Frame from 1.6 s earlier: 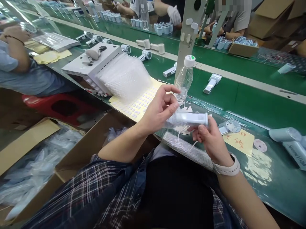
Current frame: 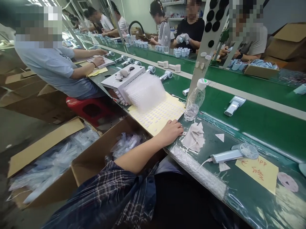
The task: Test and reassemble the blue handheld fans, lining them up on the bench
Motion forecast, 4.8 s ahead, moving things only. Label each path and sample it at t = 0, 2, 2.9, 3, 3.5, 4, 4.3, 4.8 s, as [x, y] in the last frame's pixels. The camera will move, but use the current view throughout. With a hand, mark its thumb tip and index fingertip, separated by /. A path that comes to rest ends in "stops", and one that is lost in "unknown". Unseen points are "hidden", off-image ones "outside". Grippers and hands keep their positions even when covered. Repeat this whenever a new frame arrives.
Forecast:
light blue handheld fan: [235, 153] [235, 153] [245, 117] [241, 120] [258, 128] [241, 124] [231, 122] [225, 115]
light blue handheld fan: [234, 105] [234, 105] [255, 109] [259, 112] [243, 129] [242, 125] [242, 123] [235, 118]
white charging cable: [191, 167] [191, 167] [191, 167] [191, 167] [191, 167] [215, 159] [211, 166] [209, 164]
left hand: [181, 134]/[180, 133] [182, 130]/[183, 123] [247, 129]/[238, 127] [242, 118]/[233, 125] [252, 116]/[239, 126] unknown

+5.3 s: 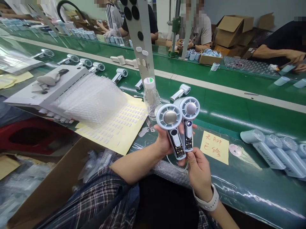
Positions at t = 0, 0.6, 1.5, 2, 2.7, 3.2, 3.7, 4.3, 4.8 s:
light blue handheld fan: [172, 128] [189, 137] [189, 134] [201, 142] [226, 159] [235, 134] [220, 138] [223, 141] [222, 143]
light blue handheld fan: [189, 121] [206, 134] [205, 136] [210, 144] [221, 142] [199, 128] [201, 129] [202, 131] [197, 127]
white charging cable: [178, 167] [192, 163] stops
left hand: [154, 126]/[182, 134] [173, 135]/[193, 150] [174, 125]/[192, 145] [173, 115]/[192, 143] [195, 146]/[200, 140] [192, 124]/[195, 134] [201, 147]/[196, 135] [203, 150]/[197, 137] [199, 139]/[194, 132]
right hand: [189, 150]/[185, 159] [205, 142]/[202, 143] [219, 146]/[220, 148] outside [271, 212]/[277, 211] [210, 147]/[216, 135] [211, 149]/[208, 144] [212, 152]/[210, 146] [216, 151]/[211, 148]

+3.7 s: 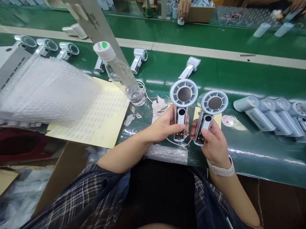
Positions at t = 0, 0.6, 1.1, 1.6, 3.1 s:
light blue handheld fan: [209, 114] [212, 118] [212, 119] [213, 122] [216, 127]
left hand: [189, 128]/[184, 115] [191, 131]/[186, 117] [186, 120]/[181, 111] [190, 123]/[186, 109] [182, 116]/[188, 115]
right hand: [201, 127]/[198, 122] [202, 130]/[200, 124] [207, 128]/[201, 126] [207, 129]/[201, 126] [227, 125]/[211, 121]

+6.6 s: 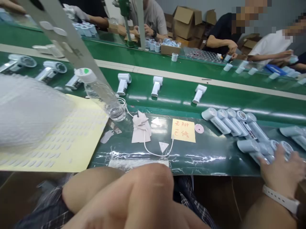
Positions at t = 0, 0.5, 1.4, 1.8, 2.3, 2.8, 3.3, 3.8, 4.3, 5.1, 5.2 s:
light blue handheld fan: [253, 151] [218, 149] stops
light blue handheld fan: [199, 94] [189, 99] [150, 119] [132, 113] [113, 115] [115, 113] [116, 113] [134, 118] [146, 121] stops
light blue handheld fan: [156, 87] [156, 87] [156, 119] [141, 115] [139, 117] [138, 119] [139, 123] [176, 132] [192, 123] [186, 123] [186, 123]
white charging cable: [157, 155] [157, 155] [161, 156] [145, 168] [139, 162] [139, 166] [140, 162] [155, 153] stops

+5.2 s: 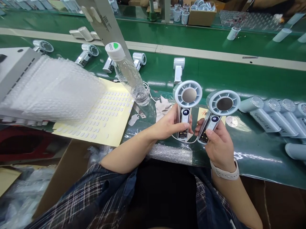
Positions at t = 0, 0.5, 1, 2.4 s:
light blue handheld fan: [218, 113] [214, 116] [217, 117] [208, 118]
left hand: [193, 124]/[186, 113] [192, 118]/[185, 109] [192, 120]/[187, 109] [193, 132]/[187, 112]
right hand: [207, 127]/[205, 121] [207, 125]/[203, 122] [209, 126]/[204, 122] [203, 123]/[200, 124]

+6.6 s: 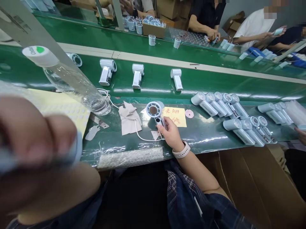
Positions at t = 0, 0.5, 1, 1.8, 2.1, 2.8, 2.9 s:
light blue handheld fan: hidden hidden [37, 96] [74, 107] [90, 105] [116, 102] [126, 106]
light blue handheld fan: [157, 117] [157, 116] [156, 115] [147, 121] [147, 121] hidden hidden
light blue handheld fan: [177, 79] [177, 79] [177, 79] [179, 75] [156, 70] hidden hidden
light blue handheld fan: [137, 75] [137, 75] [137, 75] [137, 75] [142, 73] [130, 100] [130, 100]
right hand: [156, 124]/[159, 120] [157, 125]/[159, 120] [156, 125]/[157, 119] [176, 78]/[179, 77] [153, 79]/[160, 81] [149, 123]/[153, 116] [152, 127]/[156, 121]

